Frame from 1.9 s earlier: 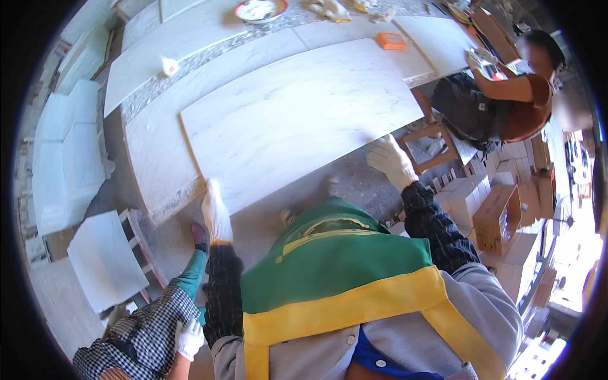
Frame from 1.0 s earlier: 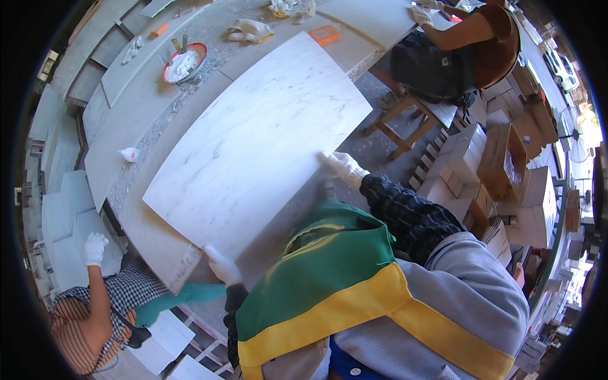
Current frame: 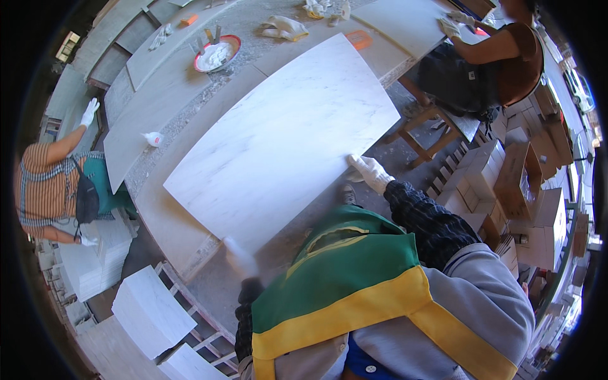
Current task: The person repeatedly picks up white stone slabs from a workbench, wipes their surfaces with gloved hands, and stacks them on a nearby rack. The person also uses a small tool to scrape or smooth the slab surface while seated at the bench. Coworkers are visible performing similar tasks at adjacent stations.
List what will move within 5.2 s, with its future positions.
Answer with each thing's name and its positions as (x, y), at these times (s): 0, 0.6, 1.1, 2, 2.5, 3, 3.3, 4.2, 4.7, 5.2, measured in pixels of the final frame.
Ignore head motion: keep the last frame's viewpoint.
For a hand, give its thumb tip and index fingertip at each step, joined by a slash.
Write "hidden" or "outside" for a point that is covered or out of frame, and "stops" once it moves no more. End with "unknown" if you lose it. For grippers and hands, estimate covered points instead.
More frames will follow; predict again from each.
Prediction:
white marble slab with grey veins: (283, 138) (289, 143) (283, 148) (290, 141) (286, 141) (287, 148) (289, 147) (288, 149) (286, 134) (282, 128)
left hand: (225, 239)/(234, 237) (233, 234)/(240, 241) (179, 213)/(184, 204) (179, 193)/(186, 196) (189, 189)/(176, 193) (192, 203)/(185, 205) (189, 205)/(185, 206) (184, 210)/(191, 208) (194, 193)/(192, 193) (182, 173)/(186, 175)
right hand: (350, 160)/(346, 166) (354, 152)/(352, 160) (360, 155)/(359, 169) (396, 125)/(405, 103) (410, 103)/(407, 103) (403, 108)/(406, 107) (409, 107)/(398, 115) (407, 109)/(405, 113) (382, 99)/(388, 93) (374, 91)/(373, 92)

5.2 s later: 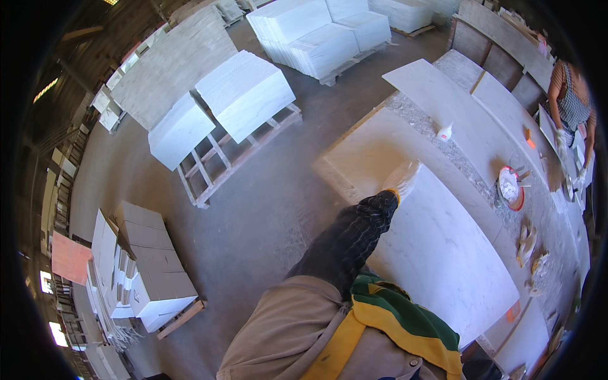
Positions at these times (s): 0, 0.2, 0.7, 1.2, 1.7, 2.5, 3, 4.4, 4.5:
white marble slab with grey veins: (447, 252) (445, 252) (414, 268) (311, 242) (240, 236) (219, 167) (251, 143) (273, 123) (273, 123)
left hand: (418, 165)/(411, 164) (408, 174)/(408, 164) (348, 191)/(348, 190) (219, 189)/(233, 193) (168, 250)/(180, 249) (130, 225)/(135, 236) (174, 173)/(178, 178) (234, 150)/(229, 153) (234, 150)/(229, 154)
right hand: (468, 323)/(465, 322) (466, 327)/(463, 320) (454, 328)/(449, 319) (390, 299)/(393, 300) (332, 201)/(318, 206) (291, 132)/(278, 143) (300, 121)/(302, 124) (307, 103)/(315, 106) (307, 103)/(315, 107)

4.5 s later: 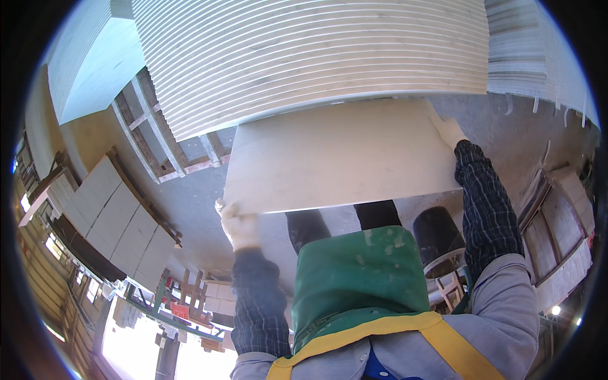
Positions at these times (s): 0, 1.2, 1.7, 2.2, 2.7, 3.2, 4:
white marble slab with grey veins: (340, 155) (333, 100) stops
left hand: (237, 205)/(223, 195) (219, 168)/(220, 168) (311, 224)/(315, 211) (393, 239)/(393, 229) (414, 151)/(412, 143) (531, 34)/(528, 20) unknown
right hand: (430, 116)/(432, 120) (402, 204)/(391, 202) (380, 267)/(376, 262) (429, 264)/(423, 265) (427, 252)/(427, 250) (523, 206)/(519, 201) unknown

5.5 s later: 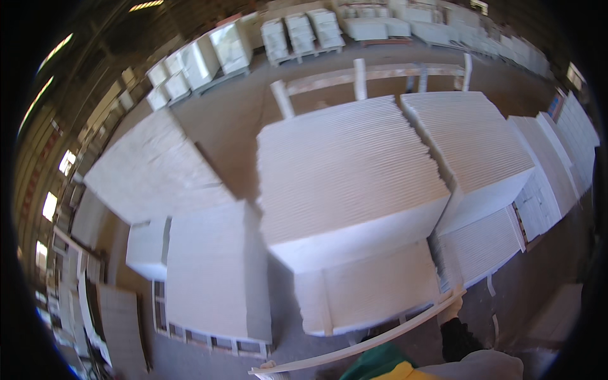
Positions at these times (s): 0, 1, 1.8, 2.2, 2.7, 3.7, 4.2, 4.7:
white marble slab with faint veins: (366, 344) outside (178, 378) outside outside hidden hidden hidden
left hand: (244, 365)/(255, 364) outside outside outside outside unknown
right hand: (454, 285)/(447, 287) (201, 318)/(210, 334) (117, 322)/(123, 332) (107, 342)/(112, 349) outside unknown

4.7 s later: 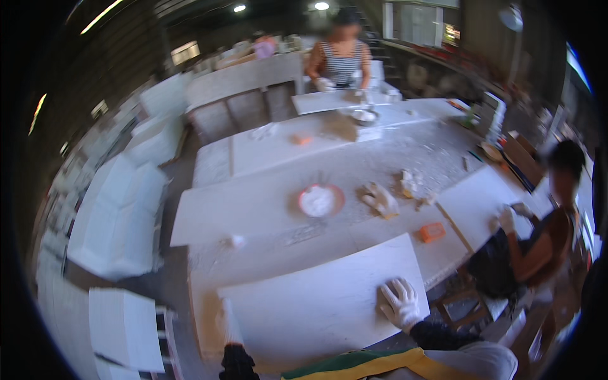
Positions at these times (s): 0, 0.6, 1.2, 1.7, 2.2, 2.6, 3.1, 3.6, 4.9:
white marble slab with faint veins: (323, 302) (329, 300) (325, 299) (328, 288) (329, 282) (332, 286) (329, 288) (326, 289) (322, 296)
left hand: (224, 299)/(234, 303) (241, 301)/(228, 296) (242, 298)/(237, 298) (248, 287)/(243, 286) (254, 283)/(244, 277) (255, 282)/(245, 277) (250, 301)/(241, 296) (249, 320)/(241, 314) (242, 326)/(230, 314)
right hand: (386, 305)/(386, 285) (390, 299)/(388, 281) (392, 297)/(389, 281) (392, 290)/(390, 274) (394, 284)/(390, 268) (394, 283)/(390, 267) (401, 285)/(399, 273) (404, 284)/(401, 274) (403, 274)/(405, 262)

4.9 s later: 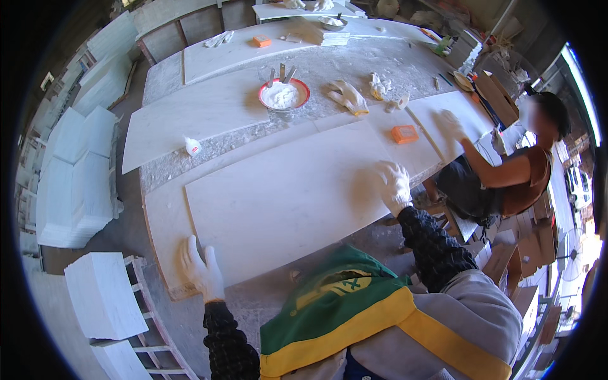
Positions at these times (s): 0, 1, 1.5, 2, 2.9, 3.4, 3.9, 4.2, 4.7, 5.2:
white marble slab with faint veins: (290, 199) (295, 205) (290, 203) (290, 204) (296, 205) (292, 200) (301, 187) (295, 198) (287, 200) (280, 201)
loose white work glove with yellow cuff: (348, 97) (352, 86) (391, 171) (387, 190) (287, 232) (362, 176) (223, 223) (349, 179) (365, 143) (278, 171)
left hand: (207, 250)/(192, 239) (196, 259)/(189, 254) (195, 258)/(190, 252) (199, 252)/(193, 245) (193, 253)/(184, 244) (199, 251)/(188, 243) (197, 253)/(185, 246) (199, 254)/(186, 246) (209, 252)/(196, 246) (214, 247)/(198, 240)
right hand: (375, 176)/(377, 164) (355, 91)/(357, 78) (393, 174)/(393, 156) (380, 187)/(379, 168) (294, 251)/(272, 239) (349, 178)/(349, 161) (216, 242)/(211, 218) (335, 181)/(337, 166) (358, 140)/(355, 127) (267, 171)/(259, 153)

